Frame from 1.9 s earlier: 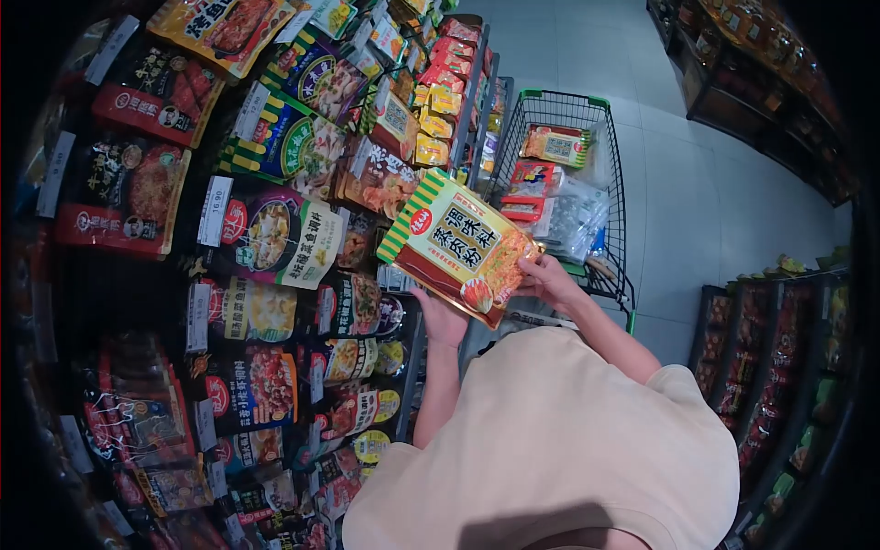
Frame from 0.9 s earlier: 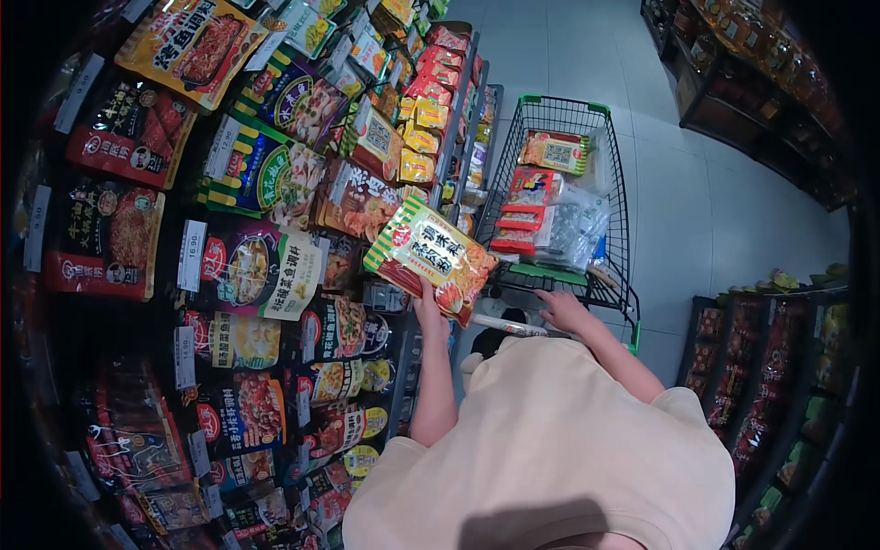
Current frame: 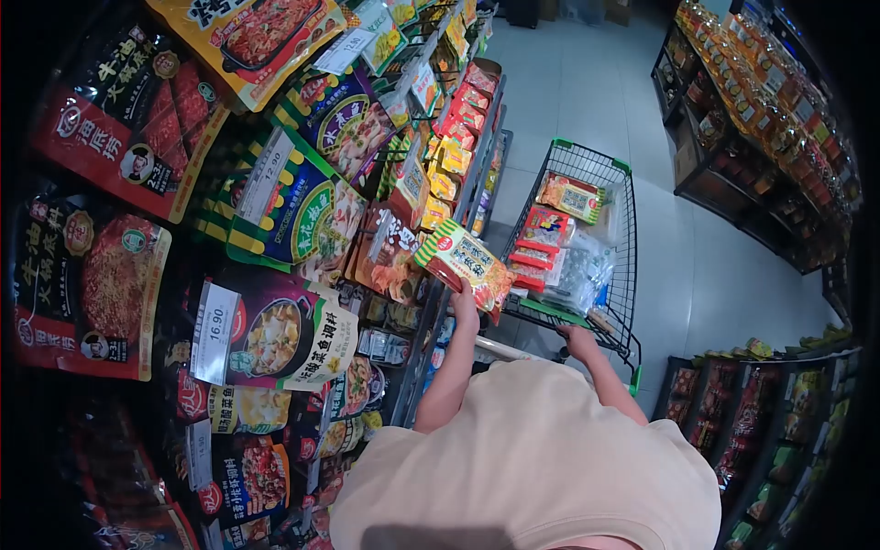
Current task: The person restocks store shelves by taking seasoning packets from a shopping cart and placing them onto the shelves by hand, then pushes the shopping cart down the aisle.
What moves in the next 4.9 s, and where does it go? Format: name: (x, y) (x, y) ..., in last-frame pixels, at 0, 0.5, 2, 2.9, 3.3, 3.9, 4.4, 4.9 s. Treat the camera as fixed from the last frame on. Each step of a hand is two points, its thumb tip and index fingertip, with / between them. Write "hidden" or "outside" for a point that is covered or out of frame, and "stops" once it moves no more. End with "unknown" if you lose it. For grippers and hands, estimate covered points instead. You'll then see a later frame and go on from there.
seasoning packet with green-yellow striped top: (466, 268) (468, 243) (425, 190) (421, 188) (419, 186) (419, 196) (412, 184) (412, 184)
black wire shopping cart with green trim: (571, 254) (560, 240) (544, 213) (544, 213) (544, 213) (544, 213) (562, 219) (585, 217)
left hand: (462, 277)/(466, 277) (467, 255)/(472, 266) (426, 208)/(434, 210) (429, 208)/(425, 200) (429, 209)/(424, 201) (421, 211)/(420, 208) (500, 255)/(490, 249) (496, 263)/(491, 257)
right hand: (570, 339)/(558, 329) (559, 318)/(557, 309) (444, 205)/(426, 175) (431, 205)/(413, 171) (431, 207)/(410, 175) (482, 226)/(466, 197) (557, 271)/(557, 263) (560, 285)/(560, 279)

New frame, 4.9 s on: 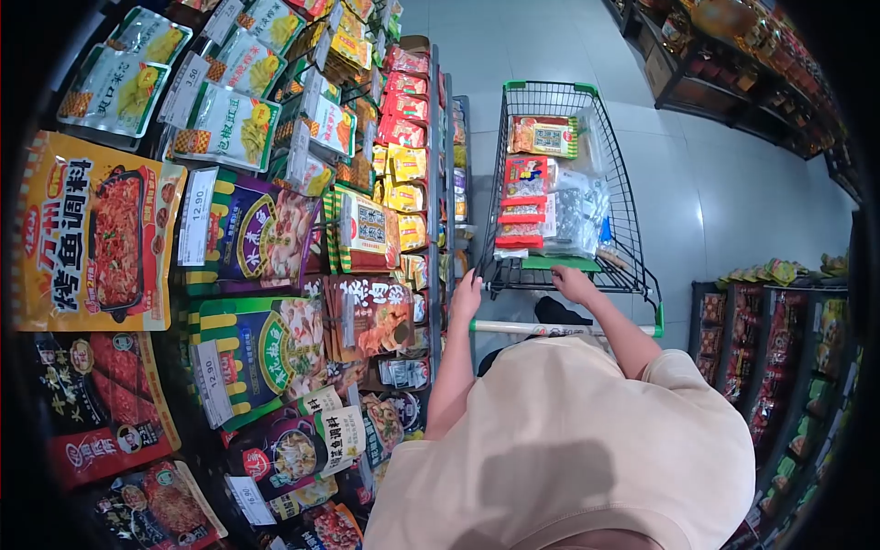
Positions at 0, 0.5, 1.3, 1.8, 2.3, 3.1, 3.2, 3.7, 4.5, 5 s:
seasoning packet with green-yellow striped top: (543, 136) (543, 136) (543, 136) (543, 136) (520, 122) (506, 219) (481, 237) (396, 308) (377, 262) (368, 247)
black wire shopping cart with green trim: (561, 199) (562, 227) (548, 245) (543, 216) (541, 201) (529, 192) stops
left hand: (479, 277)/(473, 268) (475, 303)/(472, 292) (487, 260)/(473, 250) (485, 250)/(480, 247) (485, 236)/(479, 238) (458, 249)/(456, 240) (454, 276)/(456, 264) (400, 351)/(395, 348) (389, 290)/(392, 294) (383, 277)/(389, 283)
right hand: (554, 278)/(552, 269) (559, 296)/(559, 290) (573, 248)/(567, 247) (559, 180)/(553, 183) (539, 145)/(534, 151) (551, 179)/(546, 192) (526, 181)/(519, 188) (416, 240)/(409, 239) (397, 275)/(391, 247) (380, 271)/(369, 239)

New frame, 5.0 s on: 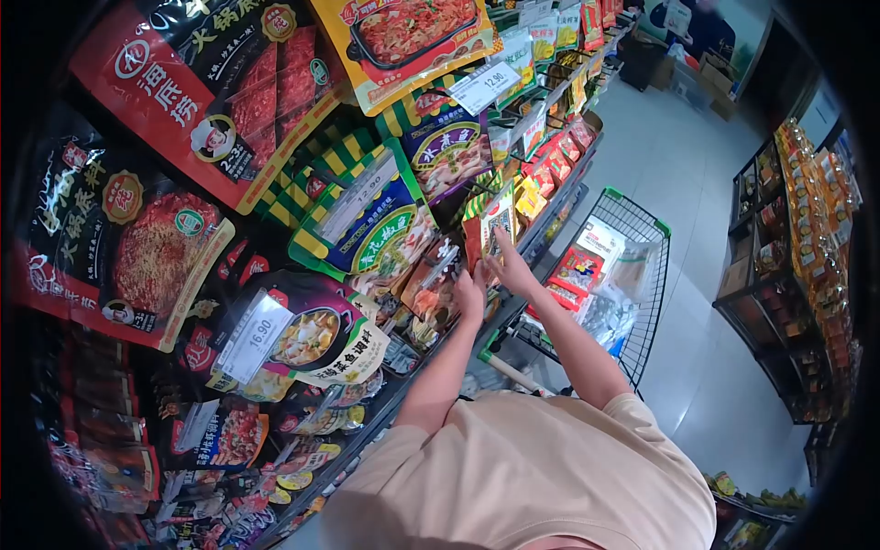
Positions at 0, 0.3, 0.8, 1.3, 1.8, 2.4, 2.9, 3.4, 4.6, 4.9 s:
black wire shopping cart with green trim: (594, 289) (594, 289) (594, 289) (594, 289) (601, 309) (597, 318) (594, 322) (586, 343) (550, 400) (543, 414)
left hand: (481, 262)/(474, 271) (490, 263)/(487, 254) (488, 259)/(486, 251) (503, 291)/(484, 285) (513, 333)/(511, 325) (507, 332)/(508, 326) (494, 350)/(493, 342) (480, 389)/(475, 383) (432, 463)/(433, 455) (423, 475)/(424, 468)
right hand: (485, 256)/(495, 227) (487, 246)/(497, 219) (487, 259)/(495, 229) (551, 320)/(560, 302) (587, 372)/(585, 376) (599, 412)/(608, 401) (592, 423)/(604, 412) (586, 451)/(601, 439) (532, 523)/(546, 513) (520, 536)/(534, 527)

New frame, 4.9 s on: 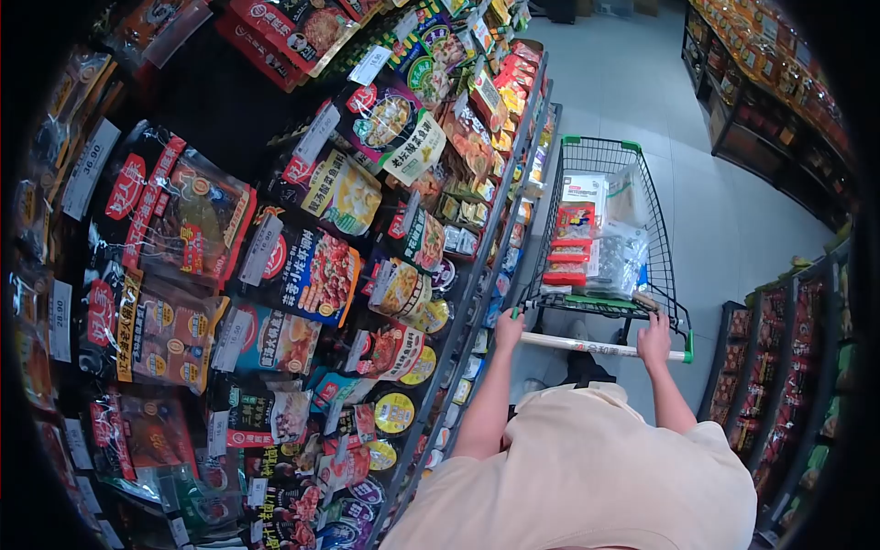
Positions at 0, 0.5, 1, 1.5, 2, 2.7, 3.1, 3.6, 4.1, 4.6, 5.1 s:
black wire shopping cart with green trim: (602, 243) (598, 275) (593, 291) (610, 302) (620, 333) (610, 370) (607, 382) (613, 384) (599, 380) (592, 383) (592, 378)
left hand: (522, 314)/(521, 310) (513, 340)/(514, 339) (510, 349)/(509, 349) (506, 361)/(502, 355) (503, 383)/(501, 381) (493, 420)/(492, 418) stops
right hand: (646, 330)/(653, 314) (639, 360)/(646, 344) (634, 374)/(643, 356) (644, 387)/(650, 366) (643, 411)/(650, 392) (630, 450)/(633, 431) (629, 461)/(631, 444) (636, 459)/(639, 443) (632, 447)/(635, 434) stops

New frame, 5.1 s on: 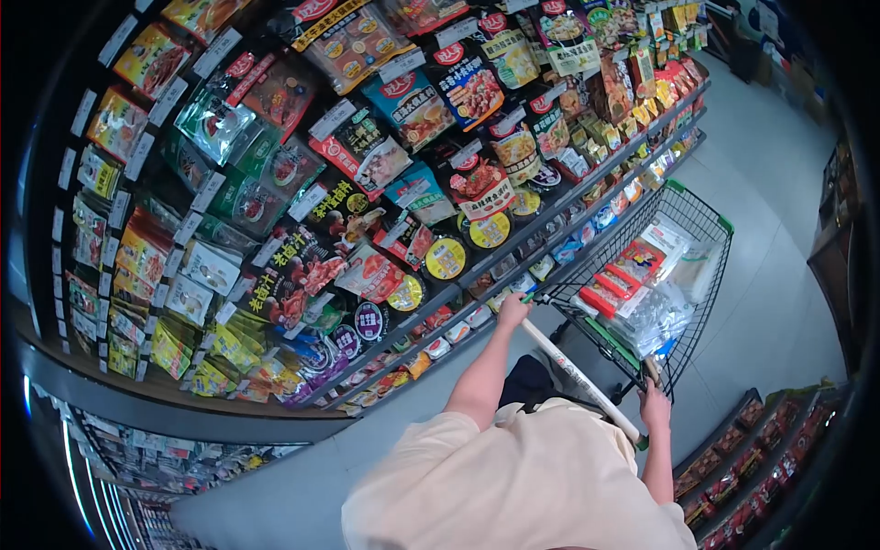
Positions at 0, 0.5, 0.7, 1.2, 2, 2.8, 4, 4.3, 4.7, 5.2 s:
black wire shopping cart with green trim: (639, 286) (647, 292) (649, 298) (644, 323) (603, 376) (581, 393) (579, 361) (574, 340) (564, 335) (550, 345)
left hand: (529, 305)/(530, 302) (530, 313)/(530, 311) (533, 325)/(533, 321) (529, 355)/(528, 349) (501, 391)/(501, 386) (477, 407)/(478, 404) (465, 386)/(468, 383) (460, 371)/(462, 367) (452, 366)/(455, 361) (441, 376)/(442, 370)
right hand: (641, 394)/(650, 380) (644, 401)/(653, 388) (646, 406)/(654, 394) (633, 428)/(644, 420) (611, 462)/(616, 458) (586, 480)/(589, 480) (580, 460)/(588, 450) (577, 441)/(586, 432) (573, 433)/(580, 424) (561, 442)/(570, 433)

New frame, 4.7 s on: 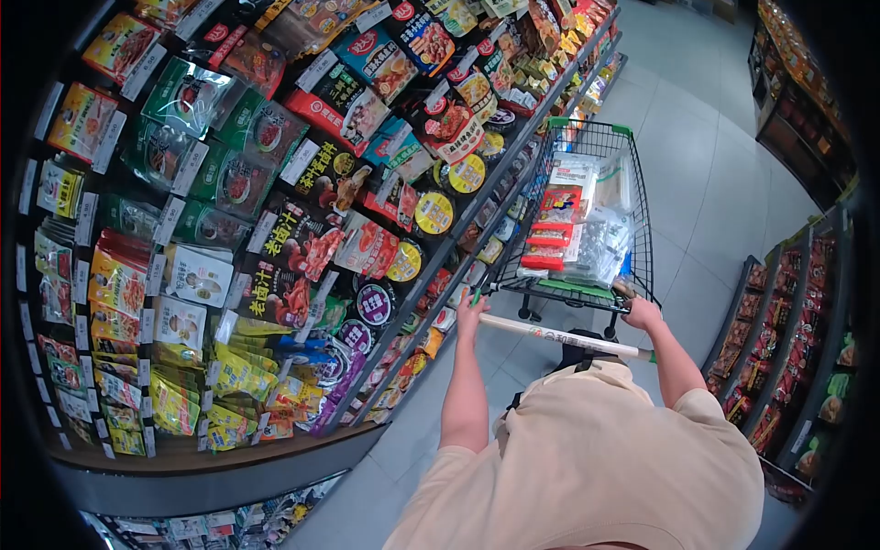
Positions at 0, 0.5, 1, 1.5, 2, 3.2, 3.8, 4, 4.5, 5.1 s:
black wire shopping cart with green trim: (577, 227) (569, 240) (562, 250) (567, 254) (561, 242) (536, 285) (498, 327) (482, 339) (472, 373) (427, 426)
left hand: (482, 299)/(482, 296) (474, 313)/(473, 309) (469, 317)/(468, 313) (473, 322)/(471, 318) (467, 317)/(460, 314) (485, 511)/(489, 507) (418, 487)/(419, 483) (403, 485)/(405, 483) (361, 442)/(361, 436) (374, 432)/(373, 422)

